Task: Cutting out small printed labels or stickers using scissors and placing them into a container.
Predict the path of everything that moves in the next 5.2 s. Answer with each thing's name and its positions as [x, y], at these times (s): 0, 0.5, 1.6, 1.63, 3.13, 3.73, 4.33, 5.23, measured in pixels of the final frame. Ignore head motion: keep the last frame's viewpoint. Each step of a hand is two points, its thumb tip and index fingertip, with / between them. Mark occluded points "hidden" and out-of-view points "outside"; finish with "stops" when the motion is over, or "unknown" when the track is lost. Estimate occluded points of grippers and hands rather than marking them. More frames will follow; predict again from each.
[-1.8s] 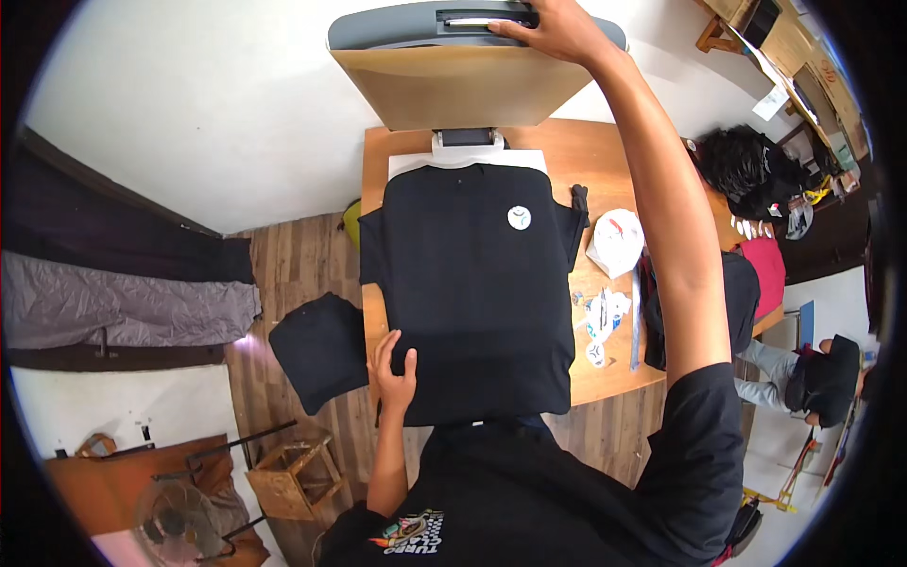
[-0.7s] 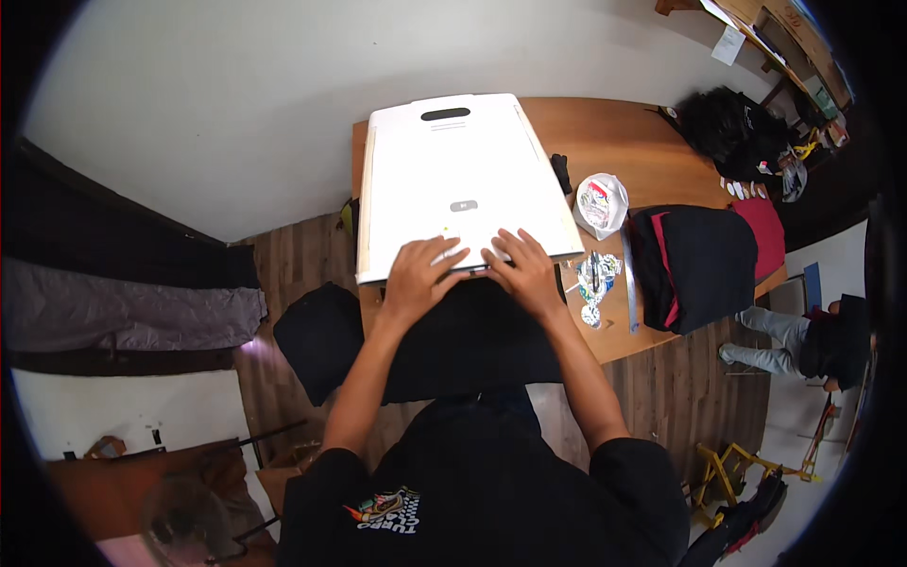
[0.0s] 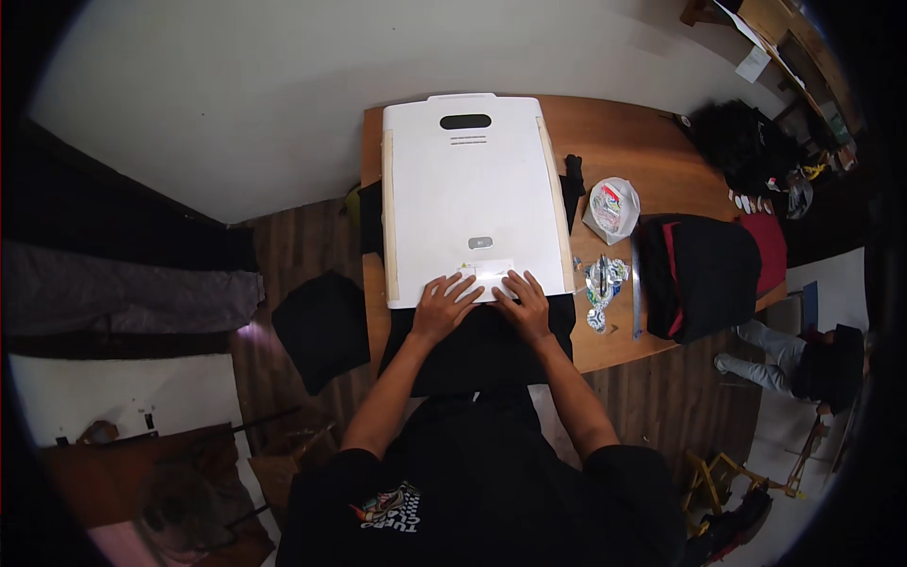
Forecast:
white plastic-lined container of scraps: [612, 208] [612, 208] [612, 208] [612, 208] [587, 202] [495, 246] stops
left hand: [466, 301]/[474, 285] [483, 309]/[481, 292] [476, 315]/[469, 282] [473, 315]/[466, 282] [465, 325]/[426, 291] [470, 404]/[464, 410] [477, 421]/[466, 430] [523, 362]/[512, 361]
right hand: [490, 301]/[490, 288] [486, 263]/[485, 239] [513, 255]/[500, 255] [511, 254]/[501, 258] [592, 246]/[587, 231] [527, 284]/[521, 266] [566, 292]/[576, 282] [590, 272]/[585, 260]

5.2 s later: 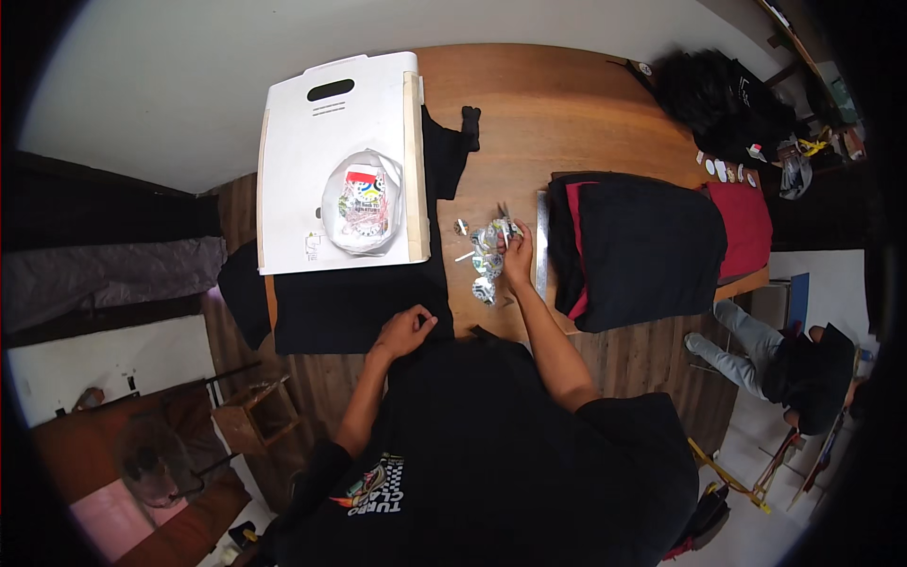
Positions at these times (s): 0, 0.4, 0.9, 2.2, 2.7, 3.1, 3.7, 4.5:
small black scissors: [509, 224] [493, 236] [513, 261] [485, 245] [484, 274] [481, 278] [487, 250] [468, 224]
round green printed label: [483, 262] [483, 262] [483, 262] [483, 262] [484, 262] [470, 260] [458, 246] [458, 246]
left hand: [428, 320]/[420, 318] [435, 318]/[429, 315] [430, 326]/[425, 322] [426, 324]/[421, 321] [428, 325]/[422, 320] [450, 290]/[450, 282] [423, 310]/[427, 303] [397, 321]/[404, 322]
right hand: [510, 229]/[507, 215] [478, 248]/[496, 227] [501, 267]/[513, 246] [487, 252]/[480, 232] [490, 273]/[478, 254] [484, 279]/[470, 256] [479, 254]/[486, 243] [467, 228]/[468, 214]

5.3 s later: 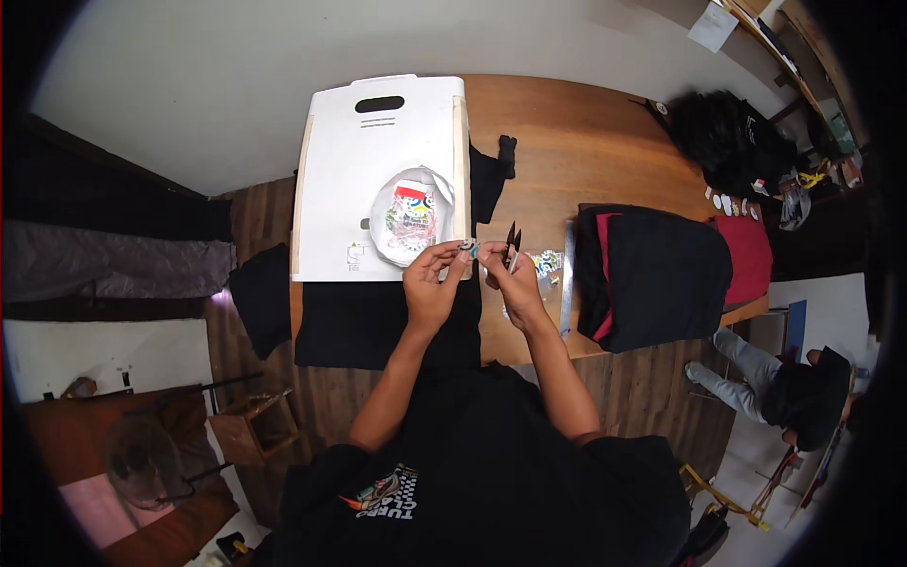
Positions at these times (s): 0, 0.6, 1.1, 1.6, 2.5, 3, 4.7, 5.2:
white plastic-lined container of scraps: [411, 215] [426, 215] [422, 244] [407, 243] stops
small black scissors: [513, 247] [479, 224] [484, 243] [437, 259] [439, 268] stops
small colorful printed label: [471, 249] [404, 254] [400, 254] [404, 253] [423, 256] [424, 257] stops
left hand: [460, 252]/[454, 235] [389, 251]/[387, 235] [386, 258]/[385, 239] [388, 256]/[387, 235] [405, 261]/[393, 240] [407, 266]/[395, 244] [409, 266]/[406, 246] unknown
right hand: [481, 248]/[477, 246] [453, 231]/[474, 229] [459, 251]/[476, 250] [440, 266]/[420, 274] [445, 271]/[423, 283] [446, 272]/[423, 287] [451, 273]/[429, 289] [452, 273]/[430, 290]

